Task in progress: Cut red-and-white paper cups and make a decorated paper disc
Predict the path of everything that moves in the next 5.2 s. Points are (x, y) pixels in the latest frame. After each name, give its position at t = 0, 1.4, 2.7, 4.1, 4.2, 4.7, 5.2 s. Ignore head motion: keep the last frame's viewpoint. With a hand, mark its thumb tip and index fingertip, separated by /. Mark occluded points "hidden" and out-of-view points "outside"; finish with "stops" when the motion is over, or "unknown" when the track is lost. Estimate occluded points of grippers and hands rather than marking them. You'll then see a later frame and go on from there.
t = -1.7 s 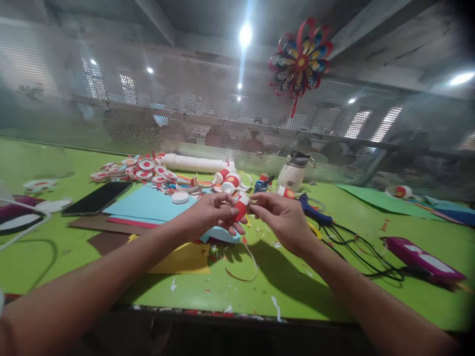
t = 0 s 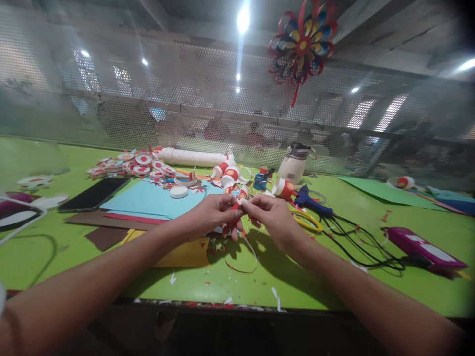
small red-and-white paper cup piece: (239, 207) (238, 210) (236, 217) stops
right hand: (241, 203)/(246, 212) (244, 209)/(248, 221) (242, 214)/(244, 226) (240, 215)/(243, 226) (240, 215)/(242, 226) (240, 212)/(246, 224) (242, 212)/(247, 225)

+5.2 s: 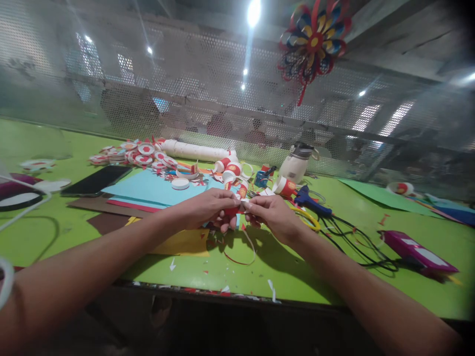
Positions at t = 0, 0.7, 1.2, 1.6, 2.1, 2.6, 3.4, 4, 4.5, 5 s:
small red-and-white paper cup piece: (236, 209) (239, 205) (240, 202) (241, 202) (238, 201) (238, 201) (237, 203) (234, 197) (223, 184) (227, 178)
large scissors with red and yellow handles: (301, 216) (301, 216) (301, 216) (301, 216) (301, 216) (301, 216) (301, 216) (301, 216) (280, 216) (279, 216)
left hand: (245, 203)/(243, 212) (247, 205)/(241, 214) (247, 204)/(245, 211) (248, 203)/(244, 212) (244, 202)/(240, 210) (244, 201)/(240, 210) (243, 202)/(237, 207) (238, 197)/(231, 202) (229, 184)/(222, 189) (235, 178)/(227, 180)
right hand: (243, 205)/(247, 218) (242, 203)/(247, 218) (243, 202)/(245, 216) (243, 202)/(246, 216) (245, 199)/(246, 213) (242, 202)/(246, 214) (242, 203)/(244, 214) (252, 191)/(250, 201) (292, 219)/(288, 214) (297, 220)/(289, 208)

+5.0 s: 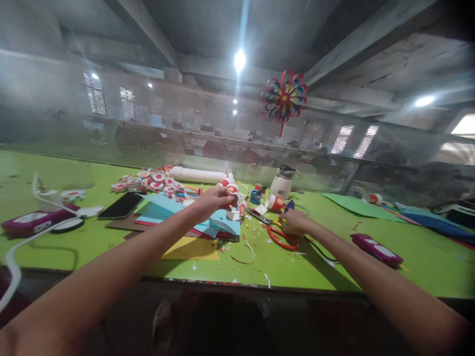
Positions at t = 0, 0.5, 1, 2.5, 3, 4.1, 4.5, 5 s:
small red-and-white paper cup piece: (232, 199) (233, 203) (225, 196) (235, 189) (236, 190) stops
large scissors with red and yellow handles: (272, 226) (274, 227) (286, 224) (248, 219) (249, 221) (251, 224) stops
left hand: (238, 199)/(232, 200) (237, 203)/(232, 207) (229, 194)/(225, 198) (237, 187)/(234, 190) (238, 187)/(236, 192) stops
right hand: (286, 230)/(280, 220) (282, 236)/(270, 221) (284, 229)/(278, 220) (243, 218)/(235, 219) (244, 219)/(236, 221) (243, 221)/(238, 223) (243, 223)/(239, 224) (242, 225)/(240, 222)

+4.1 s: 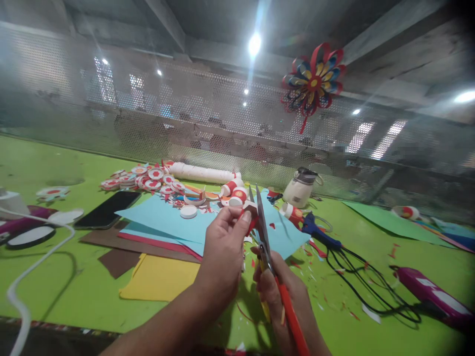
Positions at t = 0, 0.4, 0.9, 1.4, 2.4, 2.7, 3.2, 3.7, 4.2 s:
small red-and-white paper cup piece: (251, 217) (251, 217) (250, 217) (249, 217) (265, 236) (265, 238) (264, 239) stops
large scissors with red and yellow handles: (271, 270) (271, 271) (271, 271) (285, 264) (321, 301) (320, 302) stops
left hand: (252, 211)/(249, 219) (252, 212)/(250, 219) (252, 212)/(250, 219) (252, 210)/(250, 216) (271, 234)/(265, 241) (270, 235)/(264, 242) (270, 235)/(263, 243) stops
right hand: (260, 268)/(249, 259) (259, 269)/(250, 259) (257, 271)/(251, 256) (277, 262)/(263, 258) (314, 309)/(290, 291) (311, 313)/(289, 295) (306, 312)/(286, 291) (303, 308)/(290, 301) (304, 312)/(285, 292)

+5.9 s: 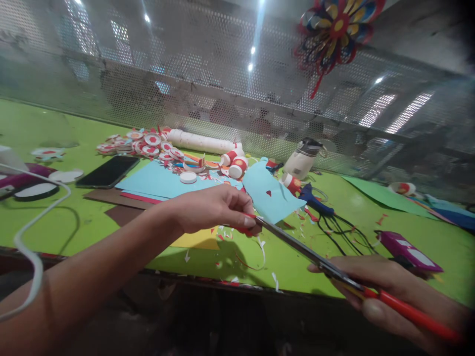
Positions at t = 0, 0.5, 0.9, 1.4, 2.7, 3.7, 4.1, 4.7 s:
small red-and-white paper cup piece: (252, 221) (250, 222) (249, 224) (247, 224) (246, 229) (240, 224) (240, 229) (242, 232)
large scissors with red and yellow handles: (345, 280) (344, 279) (344, 279) (340, 281) (335, 282) (282, 239) (279, 238) (334, 274)
left hand: (265, 227)/(259, 230) (262, 227)/(254, 229) (260, 228)/(255, 228) (257, 229)/(253, 230) (256, 232)/(252, 232) (250, 228)/(243, 228) (251, 234)/(244, 234) (249, 239)/(248, 240)

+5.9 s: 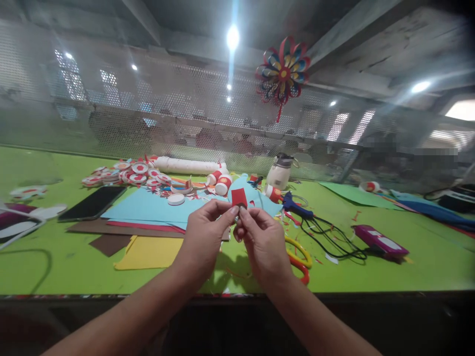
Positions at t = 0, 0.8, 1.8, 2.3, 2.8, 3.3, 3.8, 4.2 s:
small red-and-white paper cup piece: (239, 199) (245, 209) (249, 210) stops
left hand: (242, 210)/(239, 213) (245, 220)/(240, 225) (251, 219)/(251, 221) (252, 221)/(247, 221) stops
right hand: (240, 210)/(239, 216) (249, 218)/(249, 226) (251, 219)/(251, 224) (251, 218)/(249, 224) (252, 219)/(251, 225) (252, 221)/(250, 225) stops

